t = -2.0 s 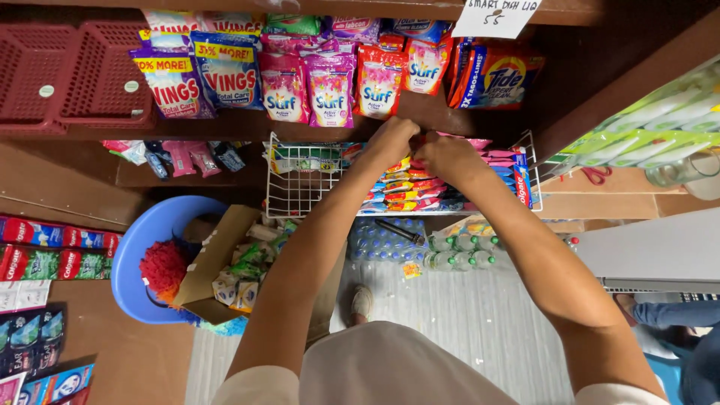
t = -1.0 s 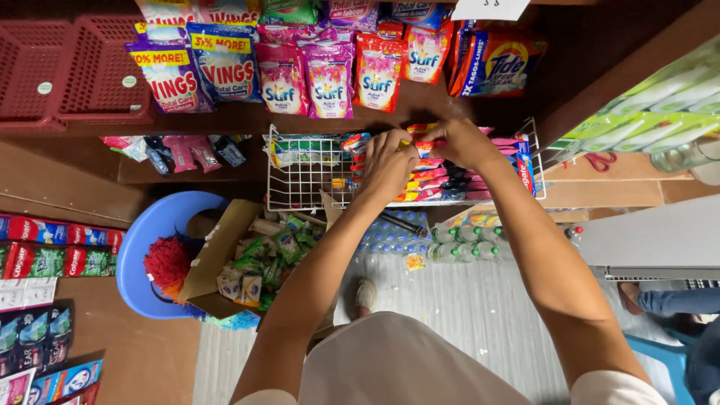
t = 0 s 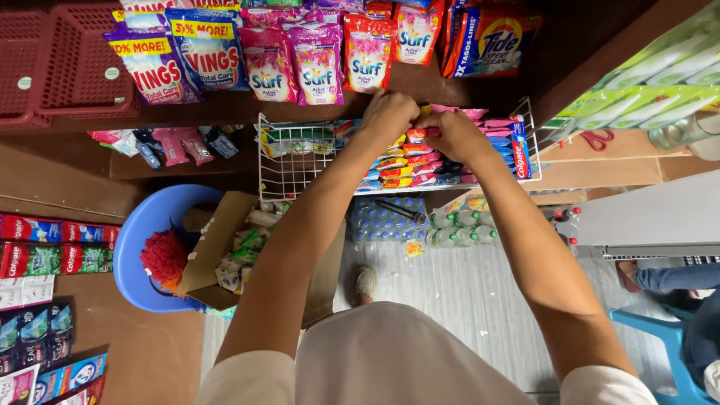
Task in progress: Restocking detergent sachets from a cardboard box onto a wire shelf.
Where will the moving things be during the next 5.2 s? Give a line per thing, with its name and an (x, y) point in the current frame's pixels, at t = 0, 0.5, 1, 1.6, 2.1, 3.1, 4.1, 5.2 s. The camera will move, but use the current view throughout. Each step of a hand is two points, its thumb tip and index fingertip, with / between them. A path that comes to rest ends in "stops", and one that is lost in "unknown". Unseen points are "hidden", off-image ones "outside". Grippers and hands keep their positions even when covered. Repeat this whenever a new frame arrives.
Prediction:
yellow and red sachet: (423, 113) (426, 114) (420, 117) (421, 118) (421, 118) (401, 121) stops
left hand: (409, 120)/(409, 121) (414, 112)/(417, 104) (410, 117)/(412, 114) (413, 127)/(416, 113) (411, 119)/(413, 109) (325, 122)/(334, 128) (236, 225)/(251, 236) (282, 282)/(284, 286)
right hand: (423, 142)/(417, 126) (424, 140)/(417, 124) (421, 135)/(418, 127) (428, 128)/(426, 121) (431, 115)/(429, 106) (425, 180)/(431, 167) (346, 255)/(342, 253) (299, 295)/(291, 280)

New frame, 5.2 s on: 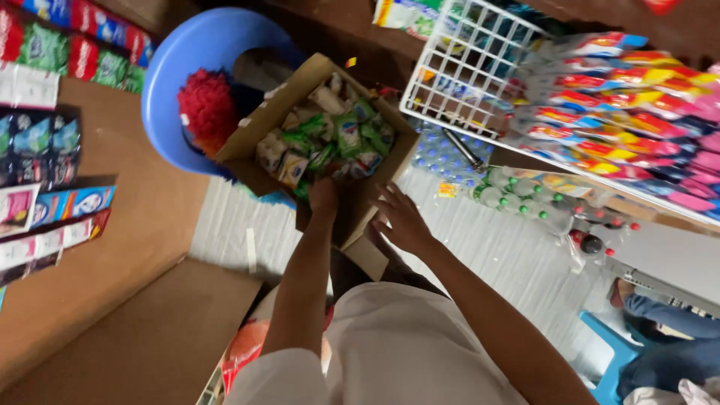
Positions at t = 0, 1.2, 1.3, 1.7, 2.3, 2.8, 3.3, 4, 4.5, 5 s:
white sachet with red and blue ends: hidden (355, 224) (361, 220) (371, 212) (380, 201) (384, 193) (345, 192) (458, 214) (509, 198) (518, 151)
white sachet with red and blue ends: hidden hidden hidden hidden hidden hidden (318, 209) (396, 224) (435, 217) (422, 205)
left hand: (335, 186)/(335, 190) (353, 213)/(353, 208) (341, 206)/(342, 203) (349, 176)/(343, 168) (360, 171)/(365, 166) (362, 169)/(357, 165) (320, 214)/(310, 203) (426, 224)/(418, 205) (454, 203)/(449, 198) (444, 192)/(442, 181)
right hand: (377, 223)/(373, 202) (354, 241)/(351, 218) (362, 236)/(361, 225) (374, 222)/(378, 213) (379, 209)/(386, 200) (385, 203)/(389, 198) (358, 203)/(367, 172) (472, 198)/(462, 189) (552, 173)/(533, 178) (557, 125)/(541, 123)

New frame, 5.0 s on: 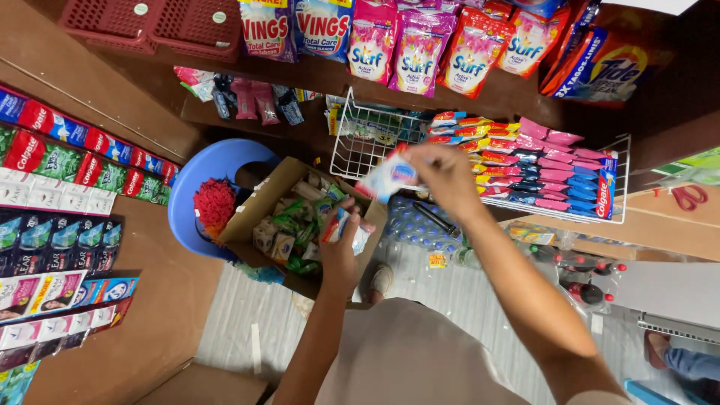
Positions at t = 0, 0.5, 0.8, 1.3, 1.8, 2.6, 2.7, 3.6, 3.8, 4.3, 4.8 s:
white sachet with red and blue ends: (390, 177) (416, 112) (415, 112) (417, 102) (421, 101) (429, 106) stops
white sachet with red and blue ends: (345, 228) (349, 213) (363, 206) (413, 118) (418, 119) stops
left hand: (358, 216)/(359, 210) (354, 221)/(349, 209) (372, 210)/(365, 191) (415, 124)/(414, 104) (422, 129)/(415, 92) (412, 133)/(412, 91) (412, 131)/(410, 94) (411, 137)/(406, 89) (412, 136)/(405, 91) (330, 159)/(324, 174) (249, 240)/(244, 236)
right hand: (409, 157)/(403, 158) (419, 101)/(422, 99) (419, 110)/(421, 92) (429, 106)/(425, 100) (435, 102)/(429, 98) (466, 153)/(467, 136) (473, 164)/(474, 148) (438, 202)/(437, 188) (435, 207)/(433, 193) (393, 238)/(390, 235) (318, 259)/(317, 252)

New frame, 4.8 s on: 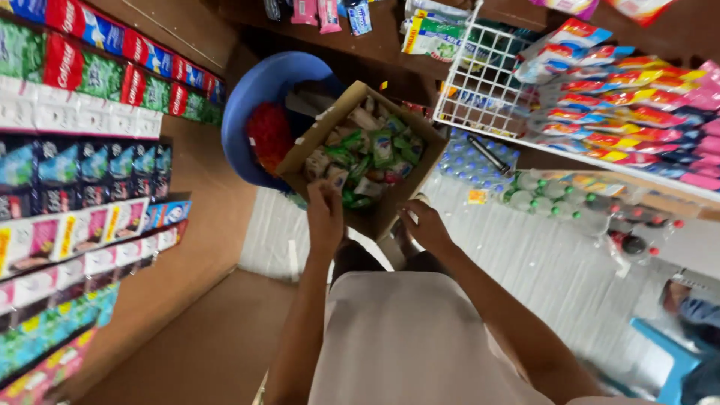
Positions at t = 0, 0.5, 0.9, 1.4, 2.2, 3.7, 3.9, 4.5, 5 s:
green sachet: hidden (379, 136) (379, 136) (391, 143) (383, 168) (559, 74) (555, 66) (559, 72) (552, 73)
left hand: (334, 189)/(328, 185) (337, 171)/(333, 165) (371, 173)/(370, 162) (390, 158)/(384, 134) (385, 173)/(382, 164) (553, 90)/(560, 63) (549, 87)/(543, 51) (551, 89)/(554, 48) (533, 91)/(540, 45)
right hand: (401, 213)/(398, 204) (367, 199)/(370, 195) (371, 208)/(373, 205) (386, 201)/(383, 195) (397, 194)/(407, 174) (560, 192)/(565, 179) (555, 194)/(557, 181) (545, 197)/(544, 185) (537, 197)/(537, 187)

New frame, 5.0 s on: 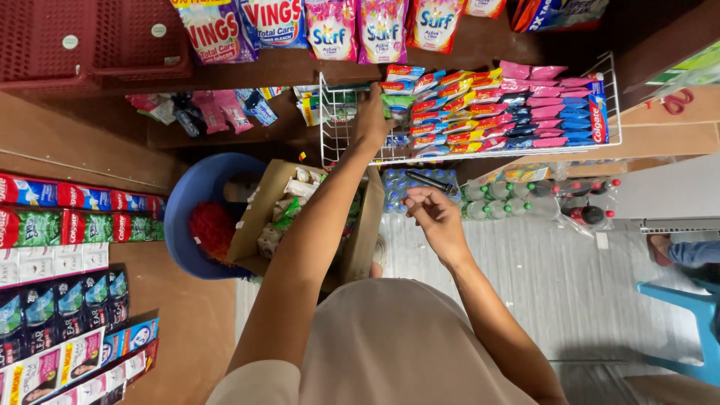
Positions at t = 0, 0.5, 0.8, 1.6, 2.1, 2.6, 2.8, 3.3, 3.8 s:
left hand: (393, 121)/(379, 89) (376, 124)/(355, 87) (310, 152)/(316, 144) (276, 238)/(265, 221) (279, 242)/(269, 224) (337, 235)/(339, 223) (330, 249)/(332, 241) (325, 227)/(325, 225) (326, 245)/(323, 245)
right hand: (409, 202)/(407, 194) (397, 209)/(393, 202) (379, 215)/(376, 210) (339, 241)/(334, 233) (341, 250)/(336, 243) (328, 255)/(329, 251) (328, 257)/(328, 253) (323, 259)/(323, 255) (328, 254)/(329, 250)

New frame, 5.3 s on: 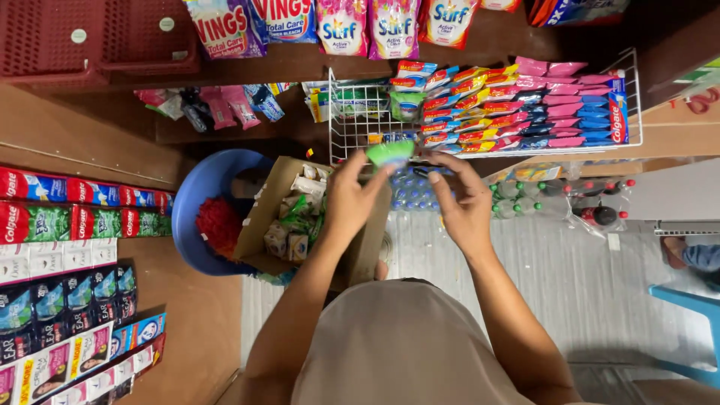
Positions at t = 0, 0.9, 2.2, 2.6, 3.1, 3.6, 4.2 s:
green sachet: (390, 154) (409, 110) (406, 116) stops
left hand: (393, 171)/(386, 157) (413, 121)/(393, 85) (402, 120)/(378, 90) (341, 163)/(340, 153) (272, 214)/(275, 220) (322, 238)/(319, 231) (330, 210)/(329, 207)
right hand: (431, 178)/(431, 163) (440, 182)/(435, 175) (414, 199)/(410, 189) (389, 210)/(385, 201) (344, 235)/(338, 229) (337, 239)/(333, 234) (344, 242)/(339, 236)

